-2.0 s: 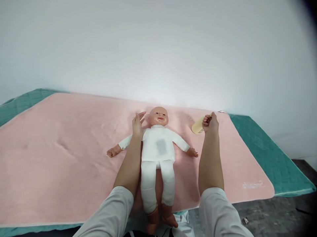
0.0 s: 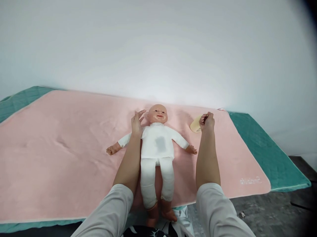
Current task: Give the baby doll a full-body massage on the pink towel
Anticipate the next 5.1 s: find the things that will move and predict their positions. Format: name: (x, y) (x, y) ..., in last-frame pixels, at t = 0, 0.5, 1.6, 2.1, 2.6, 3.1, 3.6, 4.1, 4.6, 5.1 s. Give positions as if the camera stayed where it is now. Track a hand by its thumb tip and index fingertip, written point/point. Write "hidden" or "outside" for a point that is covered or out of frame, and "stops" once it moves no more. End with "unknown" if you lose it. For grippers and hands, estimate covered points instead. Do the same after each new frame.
left hand: (135, 111)/(145, 111) (138, 111)/(146, 111) (163, 146)/(163, 132) (140, 148)/(153, 129) (149, 148)/(158, 134) (162, 156)/(166, 148) (160, 146)/(160, 133) (160, 143)/(152, 130) (143, 141)/(146, 137) (158, 151)/(161, 144)
right hand: (208, 112)/(206, 115) (213, 110)/(208, 116) (159, 154)/(160, 133) (151, 176)/(151, 138) (148, 170)/(142, 140) (163, 152)/(160, 138) (158, 145)/(157, 132) (161, 140)/(165, 130) (174, 142)/(168, 137) (163, 152)/(157, 146)

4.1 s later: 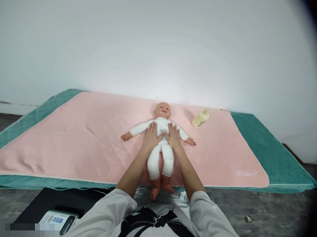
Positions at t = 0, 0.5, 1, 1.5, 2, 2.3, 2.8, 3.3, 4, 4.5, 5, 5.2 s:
left hand: (163, 133)/(157, 123) (150, 130)/(152, 128) (161, 138)/(164, 134) (162, 136)/(161, 125) (161, 135)/(155, 124) (154, 133)/(154, 127) (161, 141)/(163, 133) (162, 138)/(162, 127) (160, 136)/(157, 125) (151, 131)/(152, 126) (158, 134)/(158, 127) (157, 134)/(159, 128)
right hand: (164, 131)/(168, 124) (175, 133)/(170, 129) (165, 139)/(160, 135) (163, 133)/(162, 126) (166, 131)/(170, 126) (171, 132)/(170, 127) (165, 140)/(161, 134) (163, 136)/(162, 126) (165, 132)/(168, 124) (172, 133)/(170, 127) (163, 139)/(159, 132) (163, 136)/(160, 129)

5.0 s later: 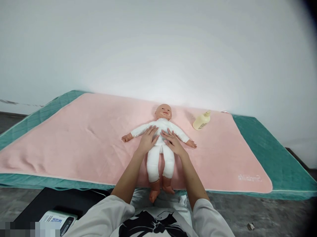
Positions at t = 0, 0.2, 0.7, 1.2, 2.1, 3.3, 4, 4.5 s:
left hand: (158, 136)/(159, 128) (158, 136)/(159, 129) (163, 141)/(162, 139) (165, 144)/(166, 142) (162, 138)/(162, 128) (154, 133)/(156, 127) stops
right hand: (164, 141)/(160, 134) (163, 138)/(160, 131) (165, 134)/(165, 126) (170, 133)/(169, 128) (169, 134)/(168, 128) (164, 139)/(159, 139) (163, 136)/(163, 127) (163, 139)/(165, 126)

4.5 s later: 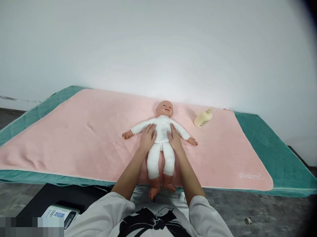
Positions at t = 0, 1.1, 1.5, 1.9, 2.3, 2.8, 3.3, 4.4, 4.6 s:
left hand: (155, 131)/(157, 125) (164, 135)/(164, 126) (163, 134)/(160, 123) (159, 131)/(156, 123) (156, 130)/(156, 123) (156, 130)/(156, 124) (157, 130)/(156, 124) (165, 139)/(167, 135) (165, 139)/(168, 135)
right hand: (164, 136)/(165, 123) (169, 131)/(169, 123) (166, 132)/(167, 123) (169, 132)/(170, 123) (168, 135)/(163, 131) (163, 138)/(159, 132) (163, 133)/(163, 125) (168, 131)/(170, 124) (168, 131)/(170, 124)

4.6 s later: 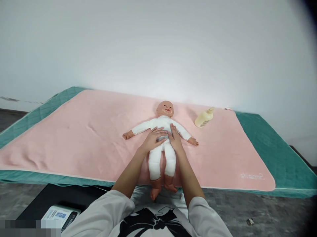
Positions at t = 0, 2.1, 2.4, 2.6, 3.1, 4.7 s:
left hand: (166, 140)/(168, 135) (133, 124)/(131, 124) (133, 121)/(131, 121) (134, 122)/(131, 122) (152, 121)/(148, 115) (165, 134)/(167, 129)
right hand: (168, 131)/(170, 124) (192, 131)/(189, 132) (191, 130)/(190, 130) (190, 129)/(189, 129) (187, 124)/(189, 122) (169, 125)/(167, 118)

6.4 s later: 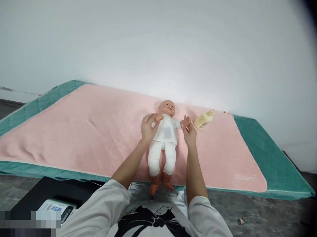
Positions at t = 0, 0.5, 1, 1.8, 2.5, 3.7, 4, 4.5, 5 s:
left hand: (158, 121)/(157, 116) (167, 139)/(170, 131) (168, 140)/(169, 135) (134, 120)/(133, 119) (133, 123)/(130, 119) (166, 129)/(170, 124) (166, 130)/(169, 126) (153, 121)/(152, 116) (126, 122)/(127, 126)
right hand: (183, 125)/(186, 117) (174, 130)/(168, 121) (171, 132)/(165, 125) (197, 132)/(196, 132) (194, 130)/(198, 130) (153, 144)/(154, 133) (154, 143)/(156, 131) (170, 136)/(172, 128) (194, 133)/(197, 135)

